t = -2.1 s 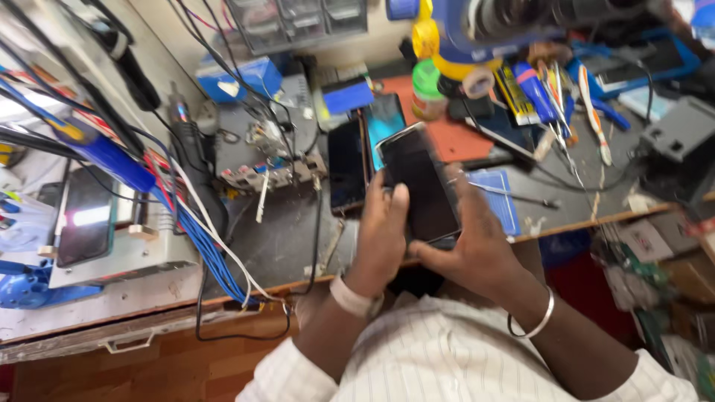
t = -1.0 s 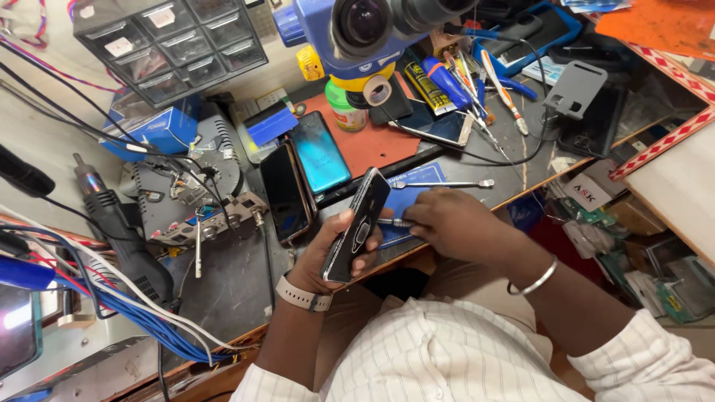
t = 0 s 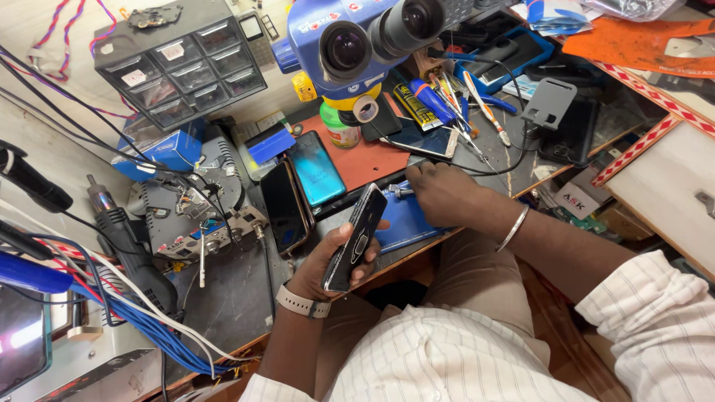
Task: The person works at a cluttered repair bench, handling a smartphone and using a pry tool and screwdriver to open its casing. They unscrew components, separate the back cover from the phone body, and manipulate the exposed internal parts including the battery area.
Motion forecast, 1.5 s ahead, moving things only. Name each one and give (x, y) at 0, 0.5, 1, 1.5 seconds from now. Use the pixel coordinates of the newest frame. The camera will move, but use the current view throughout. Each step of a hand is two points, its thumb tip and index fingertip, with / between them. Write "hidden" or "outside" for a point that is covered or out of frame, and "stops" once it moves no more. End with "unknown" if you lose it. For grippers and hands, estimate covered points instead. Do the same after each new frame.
small metal screwdriver: (402, 191) (422, 196) (475, 143) hidden
thin metal pry tool: (422, 180) (424, 188) (475, 147) hidden
right hand: (428, 201)/(421, 186) (444, 199)/(435, 183) (480, 151)/(491, 136) (471, 137)/(477, 124)

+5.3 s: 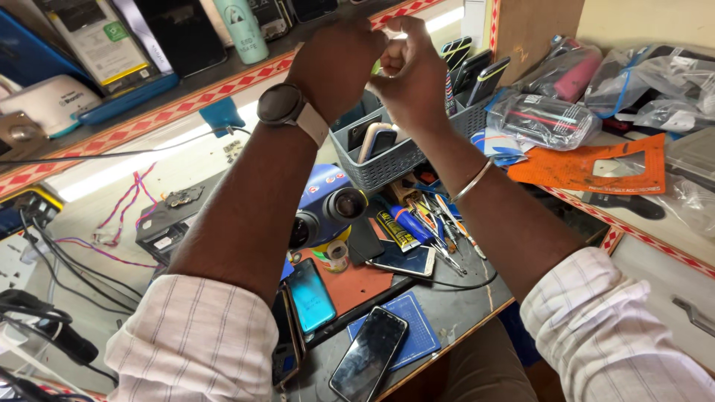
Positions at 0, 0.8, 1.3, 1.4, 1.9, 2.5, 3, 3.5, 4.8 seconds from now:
small green spool of solder wire: (385, 61) (372, 67) (395, 73) (396, 173) outside (356, 383) (351, 372) (369, 395) (385, 367)
left hand: (386, 46)/(395, 31) (390, 77)/(385, 35) (396, 125)/(381, 92) (396, 205)/(384, 171) outside/(392, 389) (354, 386)/(354, 375) (350, 367)/(350, 366) (356, 389)/(363, 379) (385, 389)/(361, 359)
right hand: (341, 55)/(368, 1) (369, 74)/(365, 62) (418, 119)/(412, 103) (437, 215)/(420, 199) (409, 384)/(401, 373) outside (391, 396)/(378, 396) (385, 366)/(369, 364) (403, 361)/(404, 343)

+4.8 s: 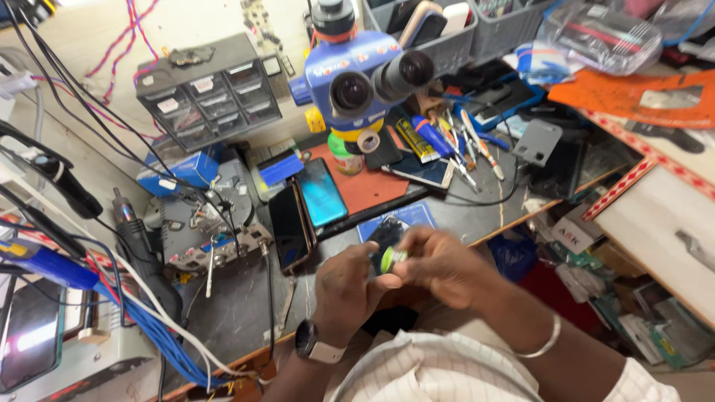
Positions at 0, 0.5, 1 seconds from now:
left hand: (397, 277)/(371, 251) (382, 285)/(355, 273) (390, 294)/(355, 265)
right hand: (410, 258)/(411, 244) outside (496, 78)/(506, 84)

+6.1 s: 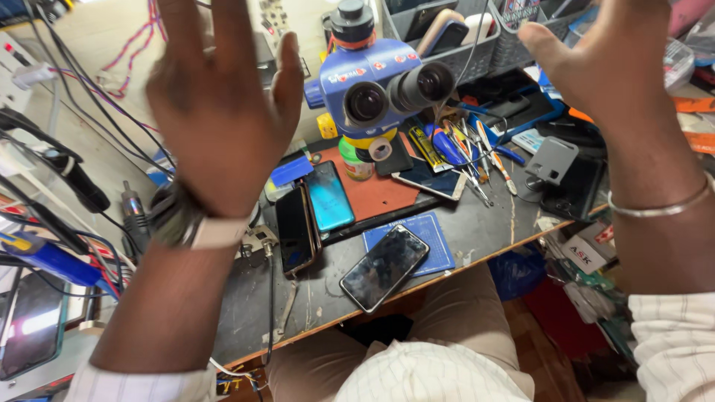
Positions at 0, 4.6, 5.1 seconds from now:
left hand: (275, 57)/outside (375, 300)/(368, 295) (375, 300)/(368, 295)

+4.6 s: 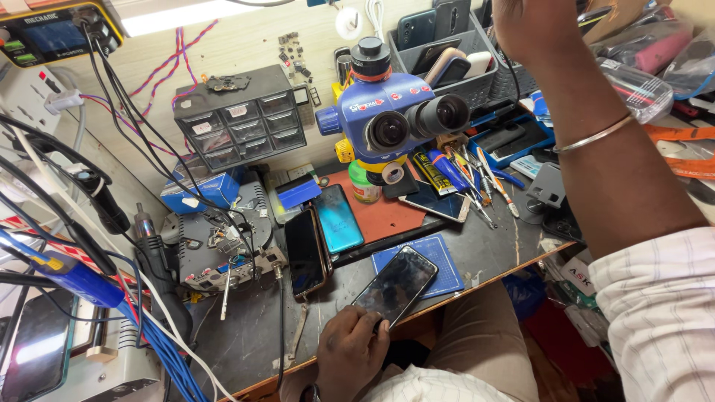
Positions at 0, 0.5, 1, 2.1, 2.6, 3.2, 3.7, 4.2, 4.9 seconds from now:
smartphone with black screen and gold body: (394, 288) (394, 288) (394, 288) (399, 292) (413, 295) (395, 292) (397, 293) (395, 285) (363, 261)
black phone case with ring holder: (394, 289) (394, 289) (394, 289) (399, 294) (415, 298) (397, 296) (398, 296) (399, 292) (425, 299)
left hand: (385, 323)/(378, 318) (385, 323)/(377, 318) (386, 325)/(378, 318) (390, 329)/(363, 278) (409, 318)/(406, 278) (384, 303)/(406, 286) (381, 302)/(409, 287) (374, 292)/(411, 287) (364, 259)/(380, 244)

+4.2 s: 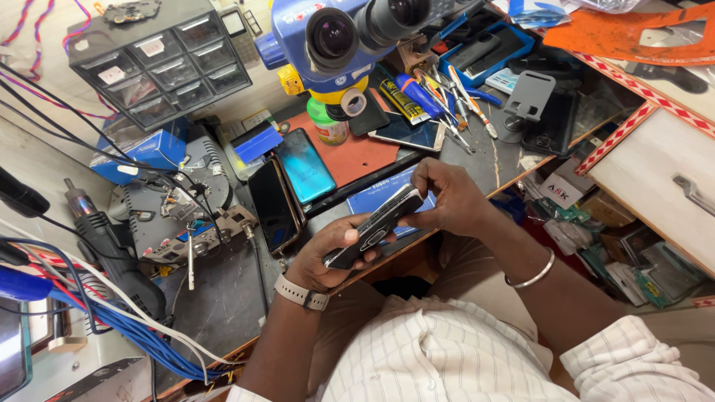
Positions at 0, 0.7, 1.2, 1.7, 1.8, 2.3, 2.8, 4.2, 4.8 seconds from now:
smartphone with black screen and gold body: (372, 224) (334, 204) (268, 221) (329, 216) (338, 209) (351, 199) (348, 200) (373, 204) (386, 221)
black phone case with ring holder: (377, 231) (404, 234) (357, 170) (301, 152) stops
left hand: (350, 234)/(390, 224) (334, 202)/(352, 185) (252, 220)/(283, 199) (334, 218)/(331, 206) (346, 209)/(339, 202) (369, 200)/(349, 191) (345, 195)/(351, 187) (394, 227)/(359, 182) (401, 248)/(381, 195)
right hand: (404, 223)/(423, 194) (432, 216)/(444, 203) (403, 173)/(402, 167) (374, 205)/(365, 192) (389, 226)/(376, 220) (399, 229)/(388, 220) (389, 222)/(383, 214) (411, 182)/(390, 173) (403, 179)/(394, 181)

